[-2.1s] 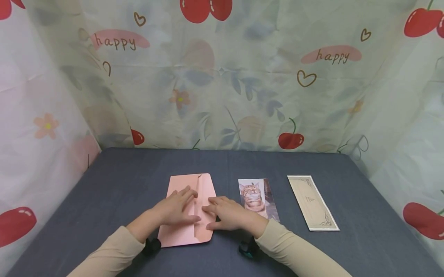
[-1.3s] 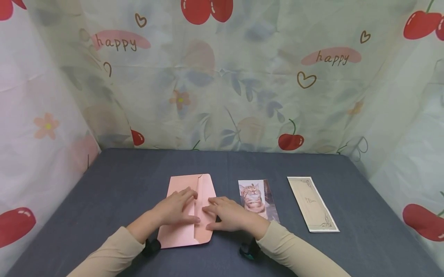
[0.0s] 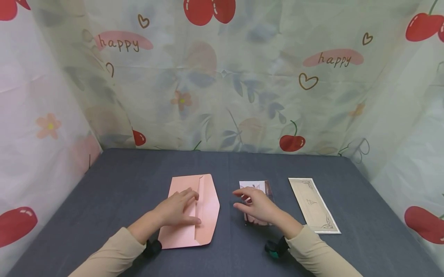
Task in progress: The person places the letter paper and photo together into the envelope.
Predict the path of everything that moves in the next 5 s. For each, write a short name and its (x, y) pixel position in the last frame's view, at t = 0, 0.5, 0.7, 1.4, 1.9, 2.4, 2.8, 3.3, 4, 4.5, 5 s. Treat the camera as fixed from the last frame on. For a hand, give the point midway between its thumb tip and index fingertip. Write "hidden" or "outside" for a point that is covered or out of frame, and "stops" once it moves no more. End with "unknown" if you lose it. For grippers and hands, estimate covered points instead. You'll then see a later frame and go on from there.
cat photo: (259, 202) (259, 202) (259, 202) (259, 202) (259, 202) (259, 203) (259, 203) (260, 202) (261, 198) (260, 193) (256, 190)
right hand: (233, 198) (254, 193) (262, 191) (273, 194) (272, 197) (270, 198) (269, 198) (272, 196) (273, 190) (272, 185) (270, 182)

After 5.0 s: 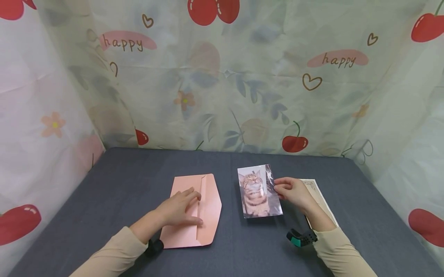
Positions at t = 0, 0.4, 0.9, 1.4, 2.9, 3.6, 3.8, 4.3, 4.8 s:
cat photo: (259, 191) (255, 192) (251, 193) (245, 191) (231, 200) (225, 201) (224, 201) (220, 203) (217, 202)
right hand: (272, 183) (269, 183) (264, 184) (259, 182) (245, 189) (239, 190) (238, 191) (234, 191) (230, 191)

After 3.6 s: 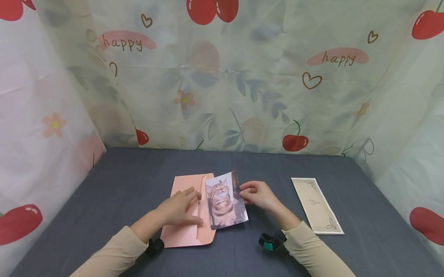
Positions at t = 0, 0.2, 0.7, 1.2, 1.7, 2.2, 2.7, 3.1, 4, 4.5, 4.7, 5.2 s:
cat photo: (225, 200) (224, 200) (220, 203) (217, 202) (213, 202) (209, 202) (207, 202) (206, 203) (205, 203) stops
right hand: (240, 190) (238, 190) (235, 191) (230, 190) (227, 190) (223, 192) (219, 193) (217, 193) (212, 195) (209, 196) stops

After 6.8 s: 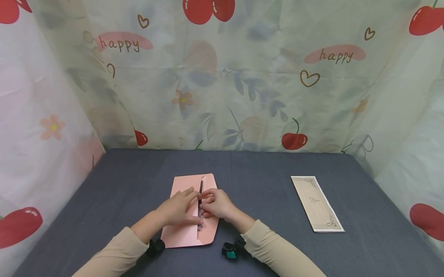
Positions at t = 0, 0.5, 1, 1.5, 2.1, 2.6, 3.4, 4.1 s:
right hand: (202, 198) (202, 199) (204, 198) (217, 195) (239, 191) (263, 187) (302, 184) (319, 189)

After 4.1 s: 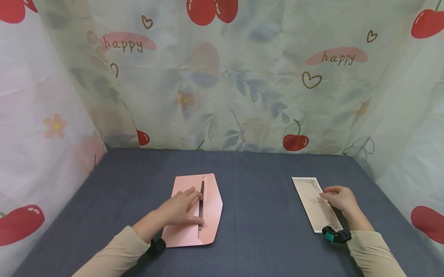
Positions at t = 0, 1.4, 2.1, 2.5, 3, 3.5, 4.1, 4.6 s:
cream folded letter paper: (316, 204) (316, 203) (311, 200) (305, 197) (298, 195) (291, 192) (283, 193) (275, 192)
right hand: (320, 191) (321, 195) (316, 189) (310, 185) (303, 181) (297, 178) (288, 178) (281, 178)

